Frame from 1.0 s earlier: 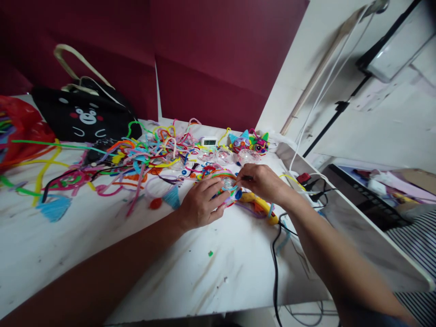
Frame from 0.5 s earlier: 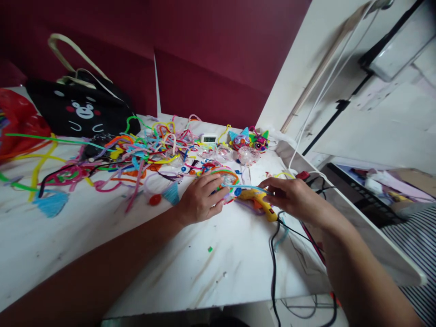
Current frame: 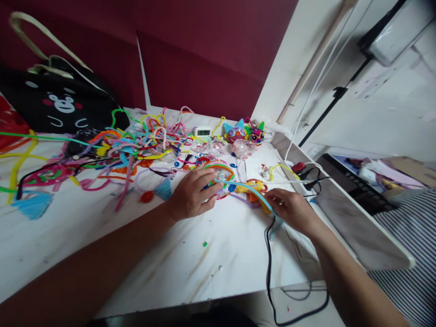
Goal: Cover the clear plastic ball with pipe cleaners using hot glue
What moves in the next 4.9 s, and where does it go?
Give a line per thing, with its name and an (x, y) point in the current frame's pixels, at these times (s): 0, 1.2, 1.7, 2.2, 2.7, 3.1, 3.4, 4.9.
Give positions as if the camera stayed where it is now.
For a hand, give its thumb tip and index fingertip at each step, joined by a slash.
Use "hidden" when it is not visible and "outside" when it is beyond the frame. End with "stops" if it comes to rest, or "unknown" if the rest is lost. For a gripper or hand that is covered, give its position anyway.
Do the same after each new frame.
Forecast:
yellow hot glue gun: (259, 191) (275, 161) (272, 179) (264, 192) (263, 195) stops
right hand: (267, 202)/(263, 203) (279, 181)/(284, 176) (269, 196)/(272, 189) (264, 205)/(269, 209) (261, 208)/(269, 217) (260, 209)/(266, 216) (260, 211)/(261, 211) (261, 210)/(268, 218)

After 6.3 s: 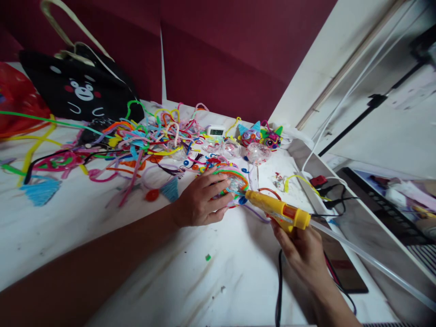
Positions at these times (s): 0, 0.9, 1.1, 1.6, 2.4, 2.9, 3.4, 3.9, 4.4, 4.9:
right hand: (276, 227)/(282, 237) (275, 227)/(280, 236) (275, 228)/(275, 229) (277, 226)/(281, 234) (277, 226)/(278, 222) (274, 228)/(272, 222) (275, 229)/(272, 226) (274, 228)/(271, 223) (275, 227)/(273, 224) (276, 226)/(276, 229)

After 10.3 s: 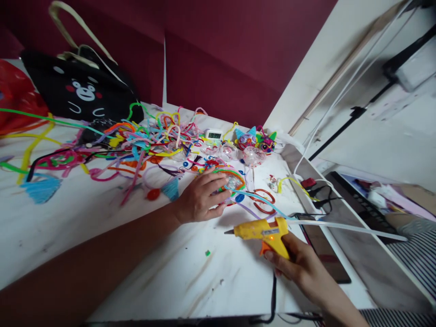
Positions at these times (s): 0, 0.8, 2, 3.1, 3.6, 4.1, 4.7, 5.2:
yellow hot glue gun: (264, 233) (250, 236) stops
light blue pipe cleaner: (256, 196) (246, 194) (239, 188) (239, 181) stops
left hand: (224, 203)/(231, 195) (225, 203)/(232, 196) (225, 204)/(231, 197) (224, 204)/(234, 192) (224, 205)/(235, 193) (224, 205)/(234, 194) (220, 198)/(225, 185) (220, 198)/(232, 188)
right hand: (265, 250)/(269, 252) (248, 199)/(248, 196) (240, 186)/(240, 186) (240, 183)/(239, 184) (244, 182)/(243, 182) (244, 184)/(241, 184) (239, 184)/(238, 184) (237, 184)/(237, 185)

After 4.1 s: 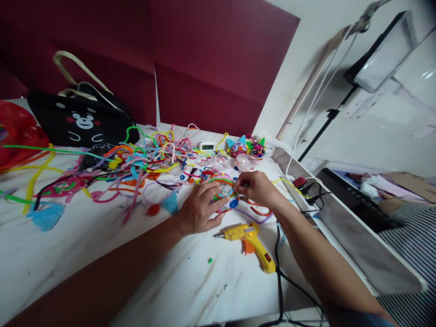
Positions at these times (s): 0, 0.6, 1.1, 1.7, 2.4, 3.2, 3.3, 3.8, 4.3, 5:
red-handled scissors: (258, 208) (258, 208) (258, 208) (258, 208) (258, 208) (258, 208) (258, 208) (258, 208) (256, 202) (262, 199)
light blue pipe cleaner: (234, 186) (234, 189) (236, 188) (239, 189) (239, 188) (262, 188) stops
left hand: (222, 212)/(229, 201) (217, 206)/(220, 193) (217, 206)/(227, 195) (220, 207)/(229, 196) (222, 207)/(230, 194) (221, 205)/(228, 193) stops
right hand: (238, 190)/(236, 190) (234, 191)/(232, 191) (232, 191)/(232, 192) (237, 191)/(235, 193) (236, 190)/(234, 192) (266, 245)/(262, 241) (271, 249)/(267, 243) (290, 255)/(285, 253) (262, 207)/(259, 203) (267, 199)/(259, 195)

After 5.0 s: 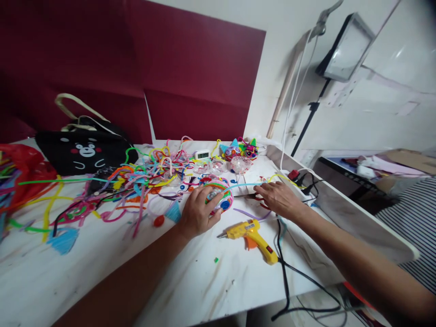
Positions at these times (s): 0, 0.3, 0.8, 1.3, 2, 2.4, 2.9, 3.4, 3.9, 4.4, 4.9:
yellow hot glue gun: (251, 235) (251, 235) (251, 235) (251, 235) (251, 235) (251, 235) (251, 235) (251, 235) (250, 232) (257, 242) (279, 251)
red-handled scissors: (258, 196) (260, 200) (251, 206) (243, 205) (240, 203) (240, 205) (258, 202) (257, 205) (263, 209) stops
right hand: (264, 196)/(256, 193) (270, 206)/(256, 199) (250, 212)/(247, 203) (241, 210)/(240, 202) (237, 208)/(240, 205) (237, 206)/(240, 207) (257, 206)/(258, 200) (262, 216)/(261, 219) (259, 249)/(255, 227) (269, 259)/(264, 240) (315, 267)/(294, 235)

